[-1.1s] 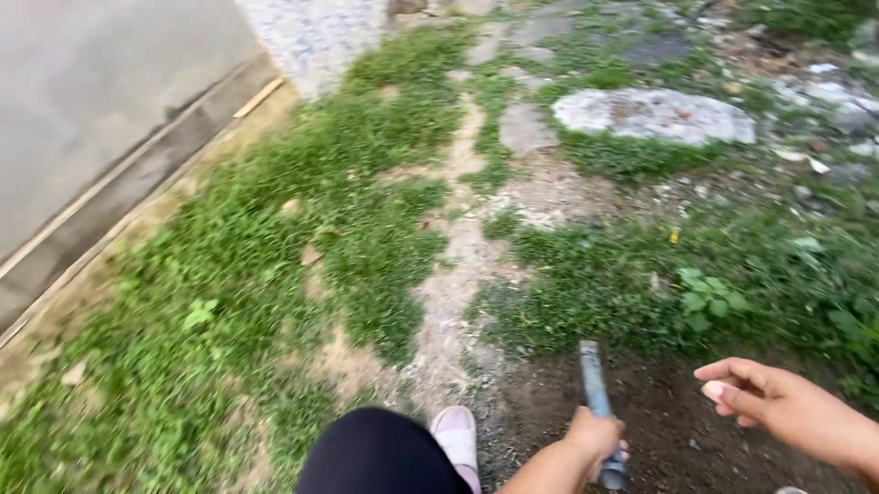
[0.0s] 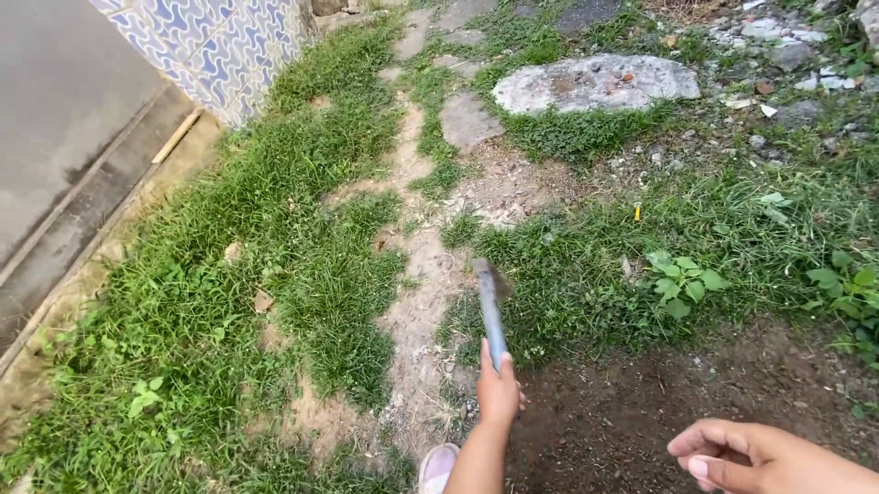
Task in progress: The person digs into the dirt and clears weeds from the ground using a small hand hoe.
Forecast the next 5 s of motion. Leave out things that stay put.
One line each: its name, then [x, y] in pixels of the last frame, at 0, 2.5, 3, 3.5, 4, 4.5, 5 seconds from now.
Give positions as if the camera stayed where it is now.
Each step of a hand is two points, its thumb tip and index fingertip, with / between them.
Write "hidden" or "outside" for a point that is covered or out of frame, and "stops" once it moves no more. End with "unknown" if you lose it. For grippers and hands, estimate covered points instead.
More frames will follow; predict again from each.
small metal hand hoe: [492, 322] [457, 311] [442, 283] [479, 302] [460, 311] [461, 320] [517, 348]
left hand: [506, 354]/[481, 338] [461, 325]/[454, 319] [450, 305]/[445, 304] [477, 311]/[480, 314] [462, 319]/[462, 326] [466, 333]/[457, 325] [527, 373]/[503, 358]

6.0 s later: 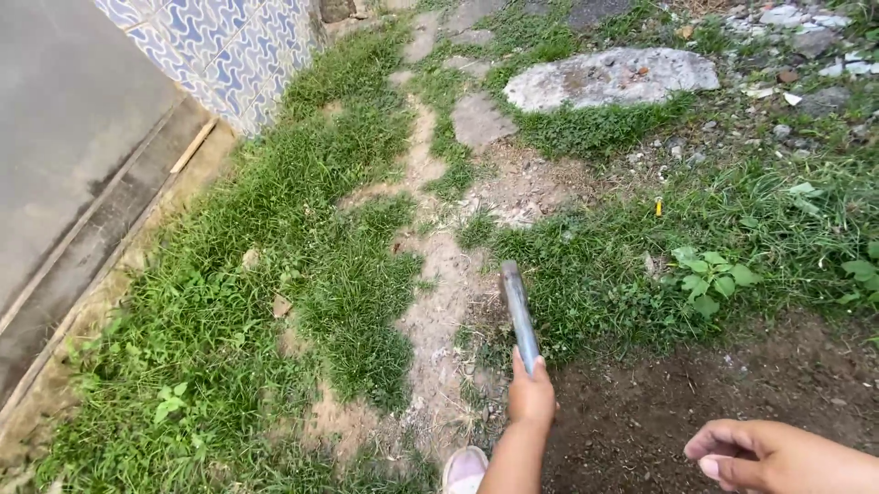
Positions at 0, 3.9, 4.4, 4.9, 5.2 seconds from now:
small metal hand hoe: [523, 327] [452, 327] [489, 375] [534, 341] [479, 356]
left hand: [537, 359]/[511, 343] [482, 352]/[453, 349] [519, 397]/[490, 394] [565, 383]/[533, 367] [505, 373]/[486, 368]

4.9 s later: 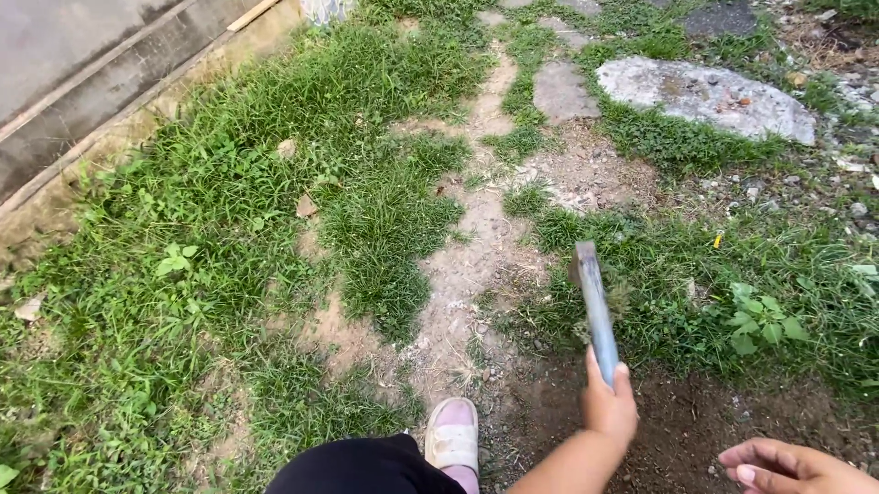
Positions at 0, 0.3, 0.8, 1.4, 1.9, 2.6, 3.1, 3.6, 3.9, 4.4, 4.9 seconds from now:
small metal hand hoe: [599, 318] [526, 315] [580, 356] [576, 349] [538, 319] [561, 359] [568, 343] [501, 270] [498, 295] [499, 295] [491, 259]
left hand: [619, 367]/[586, 343] [549, 339]/[527, 329] [606, 391]/[575, 380] [596, 382]/[572, 373] [557, 338]/[545, 341] [598, 386]/[580, 389] [494, 380]/[492, 363] [454, 294]/[440, 266] [464, 292]/[452, 271] [472, 287]/[460, 262] [483, 290]/[469, 265]
right hand: [737, 463]/[730, 462] [752, 477]/[744, 474] [741, 471]/[735, 467] [757, 478]/[751, 474] outside [607, 388]/[606, 407] [564, 372]/[575, 378] [511, 298]/[515, 279] [501, 312]/[502, 282] [498, 312]/[500, 284] [510, 306]/[511, 278]

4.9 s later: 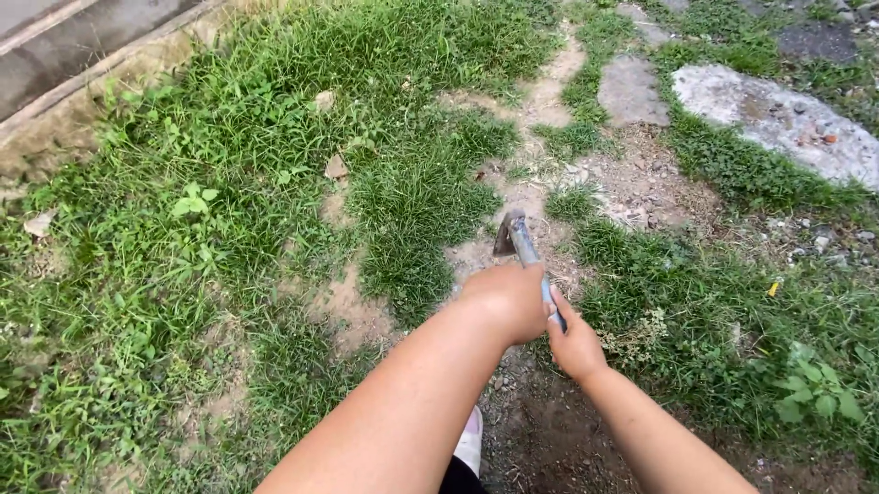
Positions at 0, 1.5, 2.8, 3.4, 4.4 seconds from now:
small metal hand hoe: [537, 269] [554, 335] [590, 302] [591, 333] [579, 309]
left hand: [546, 315]/[531, 282] [550, 315]/[529, 283] [552, 310]/[533, 283] [556, 319]/[544, 293] [562, 323]/[547, 288]
right hand: [549, 323]/[554, 293] [556, 354]/[565, 369] [593, 339]/[596, 346] [594, 360]/[597, 374] [579, 336]/[575, 357]

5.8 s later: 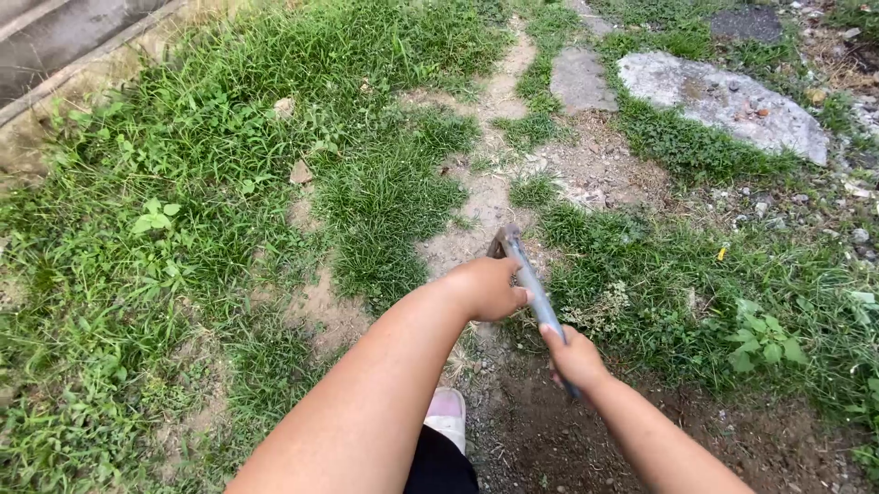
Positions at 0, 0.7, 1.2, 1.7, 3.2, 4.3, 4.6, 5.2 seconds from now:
small metal hand hoe: [538, 299] [543, 324] [539, 324] [543, 327] [530, 329] [572, 340] [551, 271] [533, 272]
right hand: [545, 333]/[549, 347] [547, 352]/[559, 362] [538, 342]/[554, 352] [545, 341]/[563, 351] [537, 347]/[547, 351] [580, 362]/[587, 378] [557, 310]/[554, 322] [542, 318]/[547, 331]

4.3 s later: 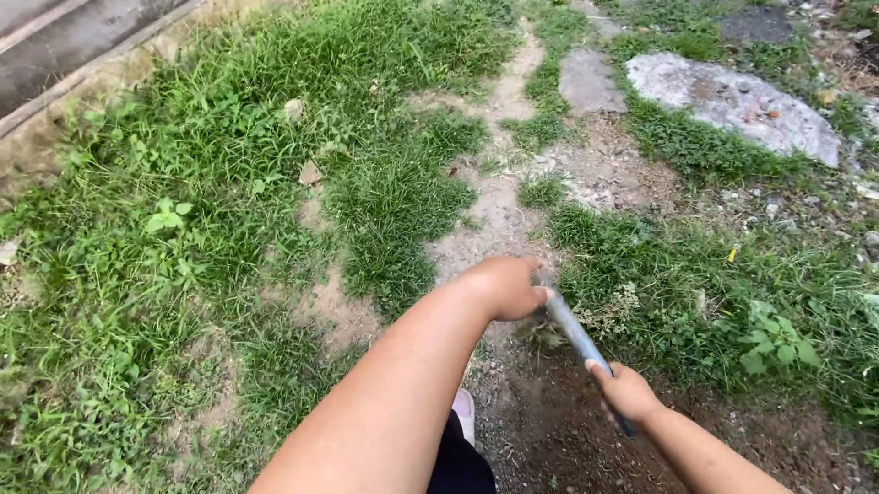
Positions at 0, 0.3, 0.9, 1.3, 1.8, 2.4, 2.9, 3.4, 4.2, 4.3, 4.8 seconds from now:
small metal hand hoe: [580, 340] [559, 270] [540, 271] [549, 321] [548, 338] [561, 348] [623, 370] [564, 340] [566, 351] [566, 362] [619, 275]
left hand: [548, 298]/[538, 273] [549, 298]/[540, 263] [549, 300]/[536, 267] [548, 303]/[539, 264] [547, 303]/[535, 268] [553, 299]/[541, 262] [558, 306]/[550, 263] [563, 315]/[561, 286] [556, 320]/[546, 286] stops
right hand: [588, 362]/[594, 378] [565, 310]/[561, 322] [549, 318]/[555, 331] [553, 338]/[564, 350] [558, 355]/[573, 363] [579, 383]/[595, 378] [630, 394]/[635, 411] [570, 363]/[581, 370] [574, 379]/[586, 387] [576, 395]/[587, 408] [618, 317]/[605, 327]

